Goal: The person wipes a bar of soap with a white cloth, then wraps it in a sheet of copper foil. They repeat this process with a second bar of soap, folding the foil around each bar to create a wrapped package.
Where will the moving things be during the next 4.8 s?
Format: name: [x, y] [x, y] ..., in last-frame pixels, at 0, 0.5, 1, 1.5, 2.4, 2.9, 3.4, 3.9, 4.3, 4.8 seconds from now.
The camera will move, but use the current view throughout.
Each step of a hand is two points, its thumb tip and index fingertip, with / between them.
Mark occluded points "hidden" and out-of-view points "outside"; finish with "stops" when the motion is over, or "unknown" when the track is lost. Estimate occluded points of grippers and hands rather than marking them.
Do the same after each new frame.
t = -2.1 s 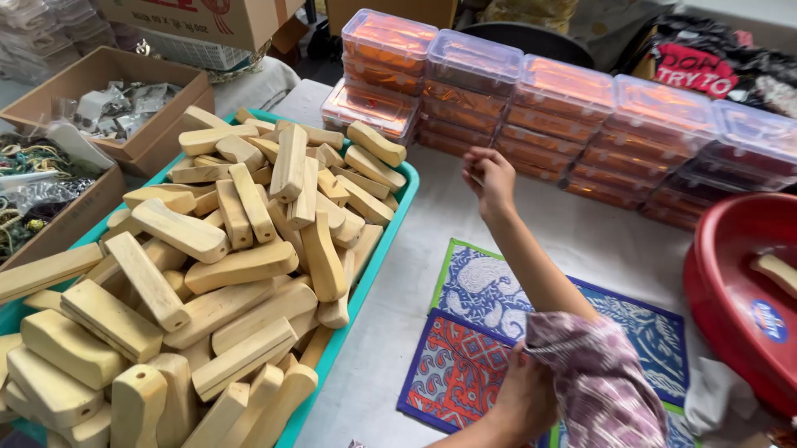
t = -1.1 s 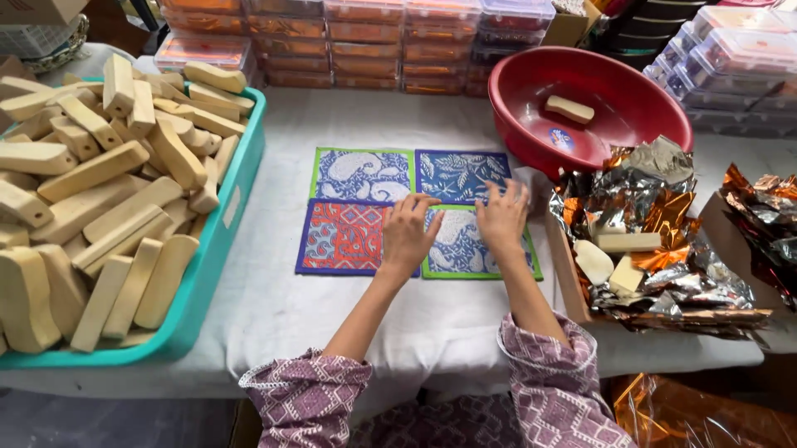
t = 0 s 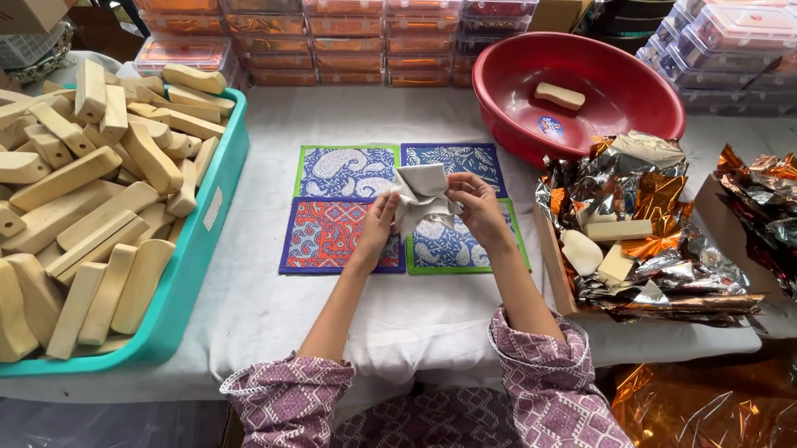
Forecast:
white cloth: [421, 195] [430, 201] [423, 207] [399, 204] [411, 202] stops
red plastic basin: [577, 100] [577, 100] [577, 100] [577, 100] [566, 70] [566, 78] stops
curved pale wooden bar: [559, 96] [559, 96] [559, 96] [559, 96] [559, 96] [559, 96] [559, 96] [525, 125] [534, 118] [442, 4]
grooved pale wooden bar: hidden hidden hidden hidden [540, 147] hidden hidden hidden [559, 139] [472, 57]
left hand: [394, 197]/[395, 190] [396, 195]/[411, 200] [399, 203]/[401, 201] [391, 198]/[395, 198] [408, 204]/[412, 205] [411, 208]/[412, 211] [413, 214]/[414, 223] [415, 215]/[416, 224] [409, 213]/[411, 217] [415, 211]/[416, 211]
right hand: [451, 188]/[451, 176] [440, 191]/[442, 181] [446, 192]/[451, 181] [460, 168]/[462, 160] [500, 144]/[492, 133] [502, 105]/[514, 117] [546, 151]/[542, 104] [551, 149]/[544, 129] [546, 141]/[560, 125] [461, 53]/[468, 29]

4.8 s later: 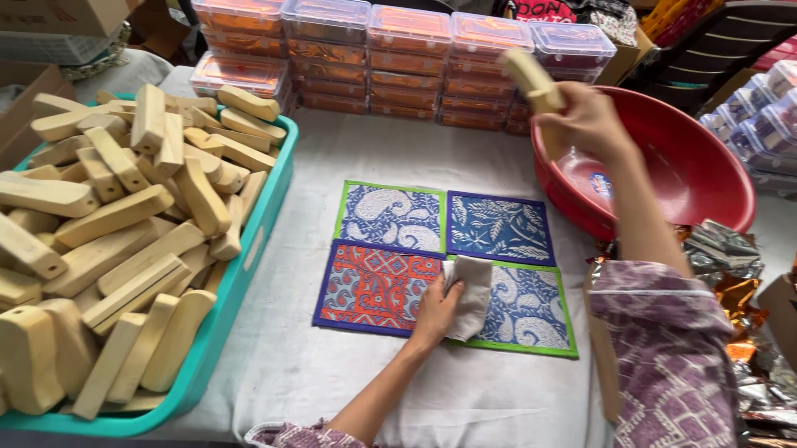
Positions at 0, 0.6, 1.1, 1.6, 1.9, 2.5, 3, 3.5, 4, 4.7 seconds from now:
white cloth: [468, 296] [497, 286] [458, 297] [449, 261] [459, 256] [471, 264] [478, 265] [484, 282] [474, 257] [499, 241]
curved pale wooden bar: [530, 80] [246, 121] [257, 119] stops
grooved pale wooden bar: [549, 132] [244, 140] stops
curved pale wooden bar: [171, 143] [171, 143] [171, 143] [171, 143] [171, 143] [171, 143] [171, 143] [171, 143] [171, 143] [205, 128]
left hand: [461, 281]/[460, 278] [459, 283]/[457, 267] [461, 280]/[459, 270] [446, 253]/[440, 243] [447, 255]/[436, 232] [453, 253]/[446, 230] [446, 239]/[426, 215] [462, 261]/[455, 249] [436, 235]/[438, 224] [237, 180]/[221, 151]
right hand: [535, 123]/[544, 98] [258, 149]/[276, 119] [334, 175]/[345, 138] [475, 202]/[472, 197] [473, 232]/[475, 207] [478, 247]/[480, 220] [504, 245]/[508, 214] [504, 243]/[515, 220] [472, 250]/[464, 241] [566, 235]/[512, 207]

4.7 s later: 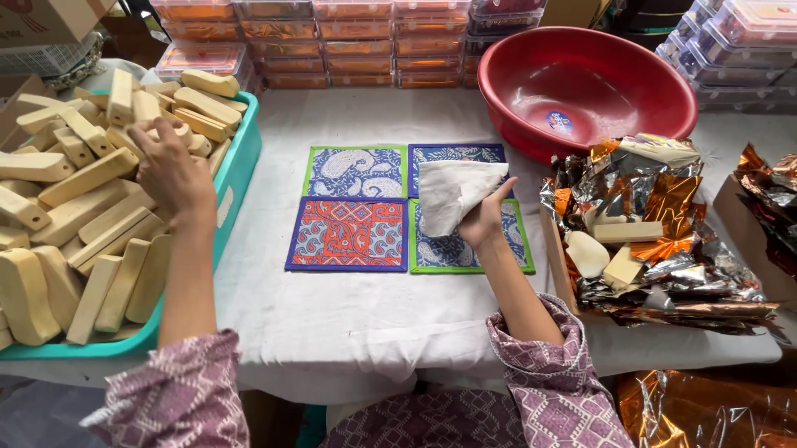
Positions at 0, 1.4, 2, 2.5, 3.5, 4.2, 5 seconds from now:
white cloth: [456, 193] [457, 200] [457, 205] [455, 207] [478, 205] [466, 215] [461, 218]
curved pale wooden bar: [147, 111] [461, 219] [461, 223] [460, 226] [471, 222] [435, 198] [454, 196]
grooved pale wooden bar: [121, 96] [315, 154] [271, 180] stops
curved pale wooden bar: hidden hidden hidden [161, 83] [450, 221] stops
left hand: [193, 163]/[171, 135] [316, 172]/[322, 165] [194, 86]/[188, 73] [178, 107]/[178, 101] [481, 253]/[472, 205] [431, 208]/[409, 181] [462, 243]/[435, 194]
right hand: [516, 176]/[464, 158] [471, 176]/[455, 174] [469, 182]/[454, 180] [469, 182]/[454, 179] [495, 178]/[479, 176] [459, 193]/[449, 198] [470, 185]/[451, 187]

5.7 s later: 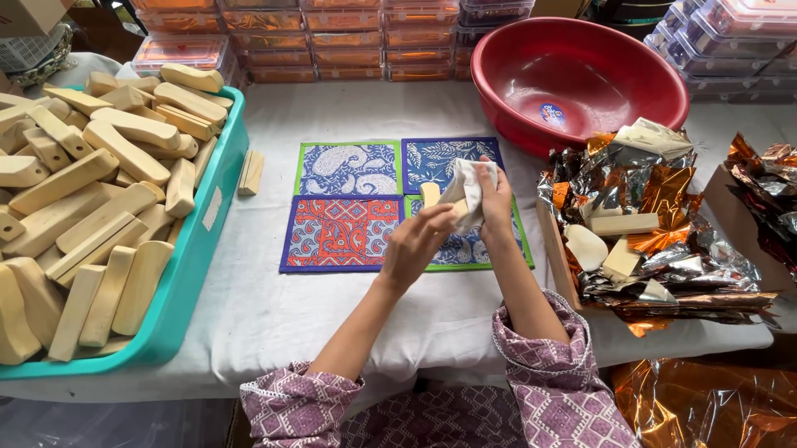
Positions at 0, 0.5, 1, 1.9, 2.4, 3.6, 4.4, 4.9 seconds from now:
white cloth: [470, 190] [467, 181] [428, 213] [447, 199] [430, 222] [445, 203] [449, 193] [481, 188]
curved pale wooden bar: [458, 208] [465, 200] [410, 167] [453, 206] [402, 199] [435, 179] [412, 198] [410, 165]
left hand: [454, 227]/[449, 208] [462, 239]/[455, 202] [425, 207]/[363, 164] [457, 245]/[449, 200] [419, 212]/[385, 172] [427, 210]/[394, 168] [402, 196]/[376, 190] [392, 189]/[378, 174]
right hand: [480, 164]/[475, 159] [497, 165]/[466, 160] [429, 185]/[418, 174] [469, 169]/[451, 169] [420, 194]/[411, 201] [445, 180]/[446, 163] [459, 169]/[451, 157] [487, 165]/[445, 161]

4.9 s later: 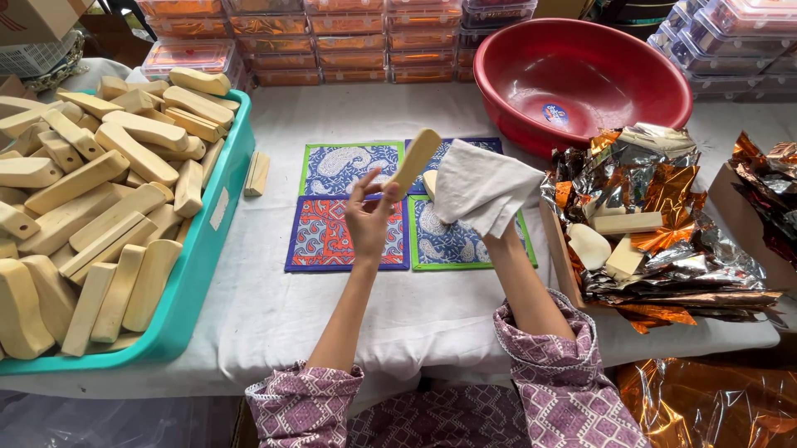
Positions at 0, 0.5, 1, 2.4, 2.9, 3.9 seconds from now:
white cloth: [483, 185] [452, 196] [443, 221] [429, 209] [471, 193] [432, 204]
curved pale wooden bar: [412, 163] [454, 196] [416, 196] [401, 174] [455, 196] [427, 198]
left hand: [394, 187]/[380, 172] [452, 233]/[446, 210] [424, 220]/[411, 180] [422, 206]/[367, 161] [433, 215]/[427, 196] [428, 220]/[423, 182]
right hand: [488, 163]/[447, 159] [474, 167]/[450, 166] [433, 186]/[422, 187] [427, 185]/[422, 172] [488, 161]/[477, 155] [435, 188]/[431, 185]

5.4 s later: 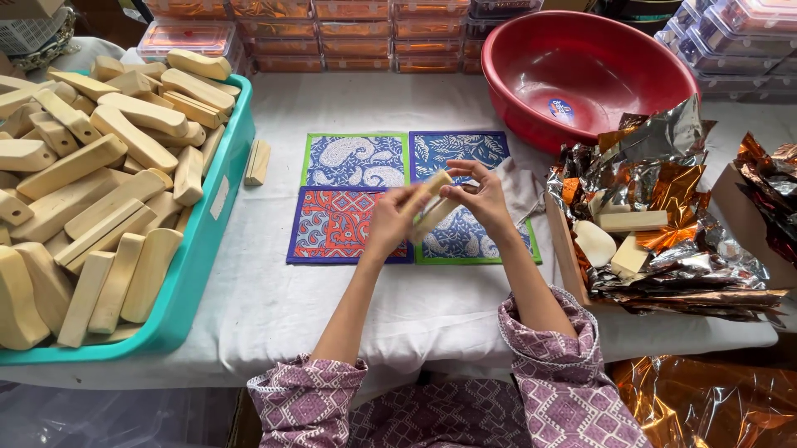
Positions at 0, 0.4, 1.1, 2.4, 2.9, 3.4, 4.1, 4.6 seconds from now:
white cloth: [521, 190] [521, 190] [521, 190] [521, 190] [521, 190] [538, 173] stops
curved pale wooden bar: [426, 192] [435, 212] [423, 191] [431, 190] [428, 199] stops
curved pale wooden bar: [435, 218] [445, 224] [434, 197] [430, 212] stops
left hand: [425, 194]/[416, 181] [449, 222]/[435, 198] [438, 209]/[406, 165] [414, 210]/[408, 177] [407, 219]/[406, 188] [406, 219]/[405, 189] [411, 212]/[412, 180] [411, 219]/[411, 186]
right hand: [443, 191]/[448, 163] [449, 177]/[452, 165] [450, 180]/[470, 144] [442, 204]/[440, 178] [442, 218]/[437, 193] [491, 174]/[508, 161] [450, 211]/[444, 183] [451, 222]/[443, 192]

